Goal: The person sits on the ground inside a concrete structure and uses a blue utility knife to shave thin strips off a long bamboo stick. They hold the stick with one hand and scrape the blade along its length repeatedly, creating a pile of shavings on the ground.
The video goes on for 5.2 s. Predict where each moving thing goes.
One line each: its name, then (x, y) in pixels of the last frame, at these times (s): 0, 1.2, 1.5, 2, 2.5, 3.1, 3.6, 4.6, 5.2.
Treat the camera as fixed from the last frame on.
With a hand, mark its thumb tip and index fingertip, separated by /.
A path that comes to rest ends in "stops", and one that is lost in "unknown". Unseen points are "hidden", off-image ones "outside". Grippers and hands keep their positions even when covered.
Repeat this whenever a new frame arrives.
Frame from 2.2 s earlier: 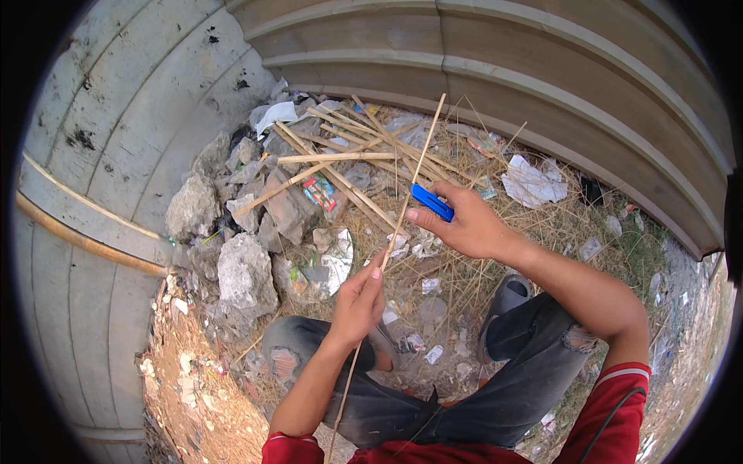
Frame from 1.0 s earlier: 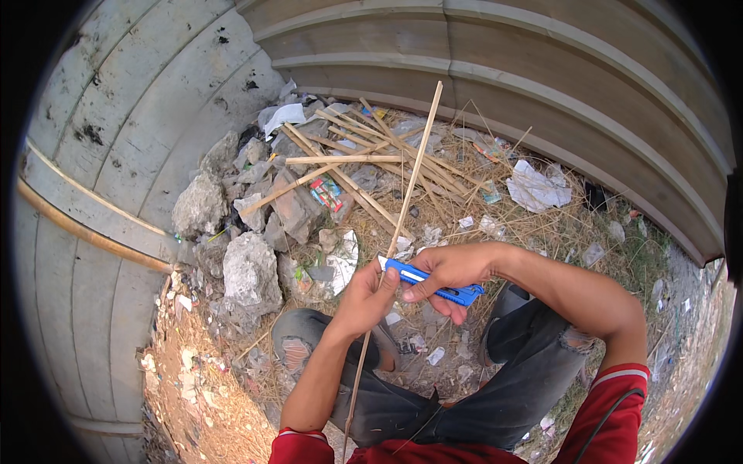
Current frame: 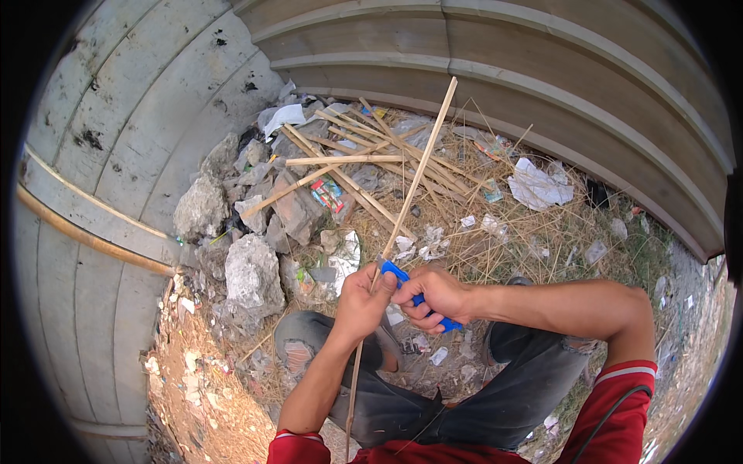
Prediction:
blue utility knife: (418, 296) (420, 290) (419, 271) (409, 266) (408, 240) (510, 166) (409, 253) (401, 259) (492, 145)
thin bamboo stick: (381, 267) (381, 263) (371, 258) (373, 262) (379, 265) (376, 289) (379, 270) (374, 283) (376, 294)
left hand: (395, 273)/(397, 283) (392, 268)/(395, 290) (377, 249)/(384, 285) (375, 255)/(382, 287) (372, 259)/(384, 289) (367, 301)/(372, 330) (376, 279)/(393, 264) (376, 291)/(383, 271) (382, 305)/(381, 282)
right hand: (395, 296)/(419, 303) (396, 286)/(419, 294) (390, 266)/(411, 277) (403, 277)/(420, 269) (404, 252)/(425, 239) (499, 167)/(516, 179) (401, 259)/(427, 255) (397, 258)/(421, 255) (487, 148)/(504, 171)

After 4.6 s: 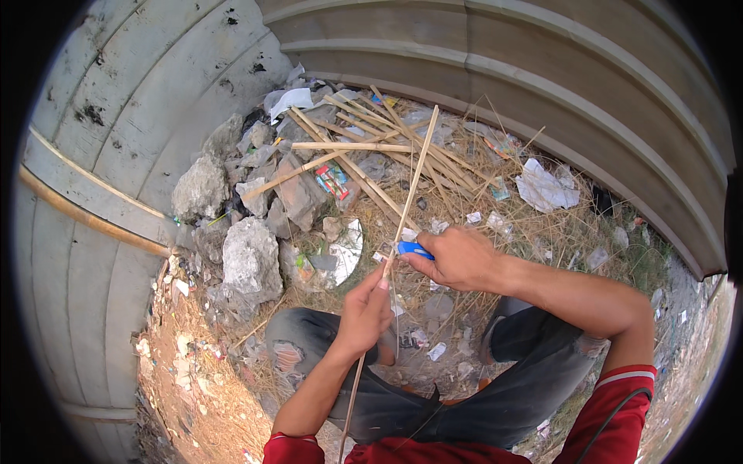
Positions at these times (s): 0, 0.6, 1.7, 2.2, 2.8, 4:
blue utility knife: (416, 251) (512, 142) (417, 266) (460, 191) (424, 260) (489, 162)
thin bamboo stick: (385, 274) (386, 286) (394, 269) (391, 270) (397, 271) (412, 277)
left hand: (388, 283)/(394, 262) (392, 297)/(392, 273) (388, 288)/(397, 268) (383, 291)/(403, 277) (389, 294)/(406, 280) (397, 299)/(417, 286)
right hand: (412, 250)/(434, 248) (508, 145)/(522, 170) (420, 253)/(440, 247) (454, 201)/(470, 206) (426, 256)/(447, 248) (462, 162)/(472, 188)

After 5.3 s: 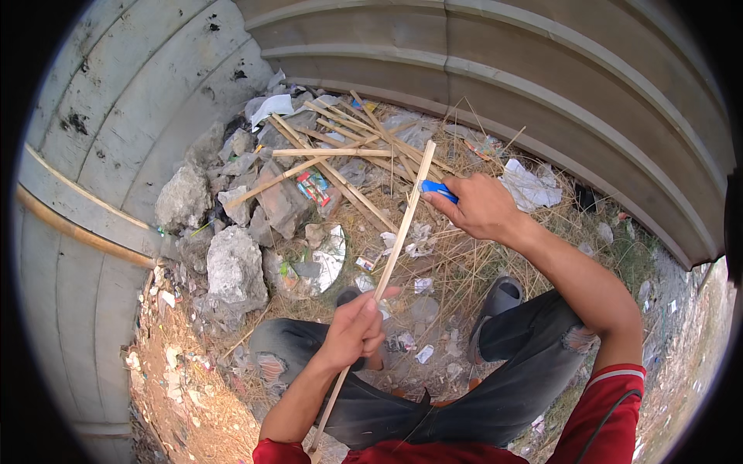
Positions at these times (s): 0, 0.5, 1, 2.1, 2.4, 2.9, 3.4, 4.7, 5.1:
blue utility knife: (439, 190) (518, 113) (426, 200) (451, 153) (487, 147) (400, 236) (484, 130) (508, 126) (437, 207)
thin bamboo stick: (381, 290) (392, 305) (381, 289) (375, 287) (383, 273) (369, 274) (389, 288) (400, 308) (370, 284)
left hand: (368, 301)/(391, 290) (377, 315)/(399, 304) (374, 297)/(395, 283) (371, 309)/(380, 285) (371, 300)/(389, 294) (364, 282)/(386, 276) (370, 307)/(392, 299) (383, 326)/(401, 319) (369, 298)/(382, 284)
right hand: (428, 200)/(452, 203) (501, 117)/(509, 138) (398, 220)/(418, 235) (447, 159)/(464, 179) (478, 148)/(492, 175) (391, 254)/(414, 246) (464, 135)/(483, 164) (492, 130)/(507, 154) (422, 215)/(449, 226)

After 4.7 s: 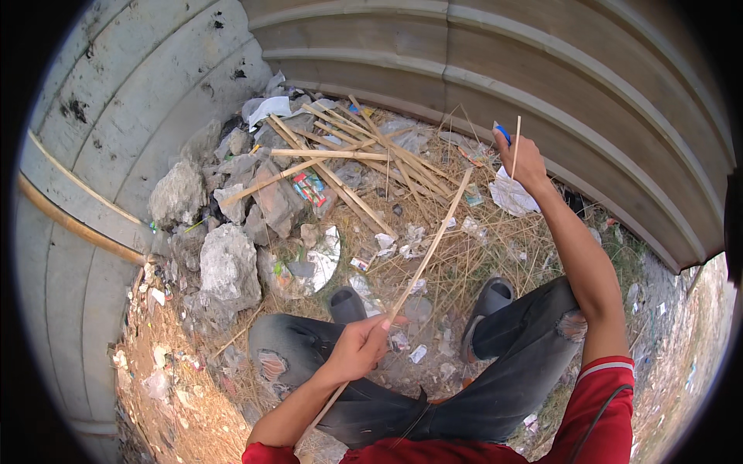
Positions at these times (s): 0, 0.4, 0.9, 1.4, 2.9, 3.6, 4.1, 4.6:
blue utility knife: (503, 133) (437, 205) (498, 126) (398, 271) (427, 244) (489, 168) (424, 210) (412, 276)
thin bamboo stick: (401, 302) (372, 279) (404, 288) (374, 275) (386, 275) (371, 284) (382, 279) (377, 283)
left hand: (385, 319)/(401, 314) (371, 291)/(383, 279) (390, 308)/(403, 298) (373, 288)/(389, 278) (390, 302)/(394, 284) (373, 311)/(382, 298) (384, 302)/(399, 295) (378, 295)/(397, 292)
right hand: (487, 136)/(501, 160) (424, 211)/(447, 224) (484, 131)/(496, 160) (395, 277)/(421, 271) (419, 254)/(447, 252) (478, 163)/(496, 191) (397, 226)/(414, 230) (404, 283)/(420, 276)

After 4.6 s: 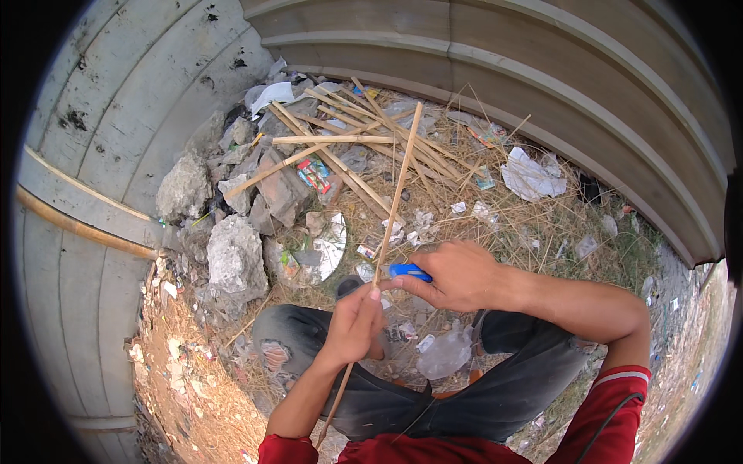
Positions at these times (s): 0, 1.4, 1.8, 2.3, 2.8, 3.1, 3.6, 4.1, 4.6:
blue utility knife: (410, 273) (504, 135) (411, 239) (469, 236) (628, 262) (598, 389) (578, 195) (449, 178) (458, 173)
thin bamboo stick: (377, 276) (390, 277) (380, 283) (419, 276) (531, 142) (587, 296) (563, 252) stops
left hand: (375, 292)/(396, 288) (389, 305)/(397, 298) (384, 295)/(391, 291) (403, 326)/(405, 300) (305, 277)/(292, 226) (300, 271)/(297, 234) (388, 329)/(394, 298) (379, 350)/(386, 318) (381, 356)/(385, 332)
right hand: (400, 283)/(420, 272) (495, 138)/(509, 163) (404, 242)/(430, 237) (474, 233)/(468, 212) (620, 264)/(621, 264) (593, 387)/(598, 387) (568, 206)/(568, 198) (456, 178)/(460, 174) (458, 179)/(466, 173)

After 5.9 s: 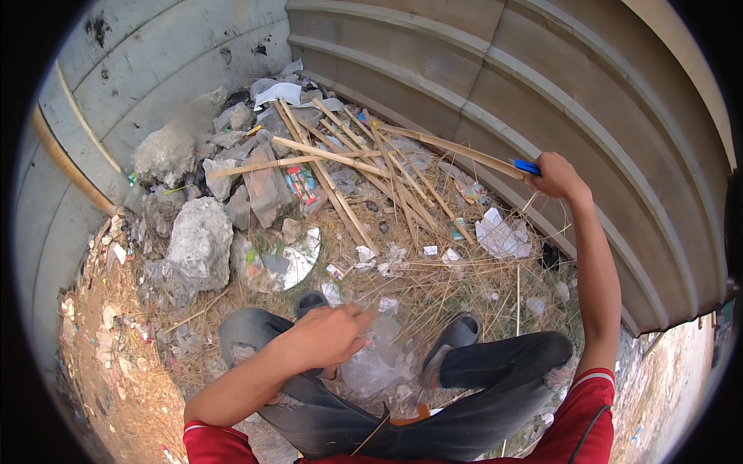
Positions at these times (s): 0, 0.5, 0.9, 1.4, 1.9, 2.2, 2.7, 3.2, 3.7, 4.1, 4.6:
blue utility knife: (527, 167) (534, 203) (486, 225) (466, 214) (451, 198) (434, 213) (416, 249) (397, 243) (426, 228) (397, 242) (480, 183)
wide bamboo strip: (455, 148) (383, 114) (285, 173) (253, 163) (387, 216) (401, 232) (391, 238) (380, 247) (403, 262) (381, 263) (415, 281)
left hand: (365, 343)/(372, 311) (325, 241)/(295, 203) (146, 143)/(172, 122) (100, 219)/(154, 173) (257, 264)/(350, 252) (385, 281)/(385, 258) (379, 248)/(392, 242) (371, 248)/(386, 247) (385, 282)/(393, 275) (384, 299)/(372, 263) (388, 335)/(383, 292)
right hand: (532, 180)/(537, 176) (514, 219)/(509, 212) (473, 232)/(471, 223) (434, 223)/(435, 224) (425, 175)/(419, 186) (403, 217)/(405, 223) (423, 262)/(430, 261) (412, 247)/(421, 240) (440, 241)/(446, 239) (411, 249)/(419, 243) (488, 191)/(492, 191)

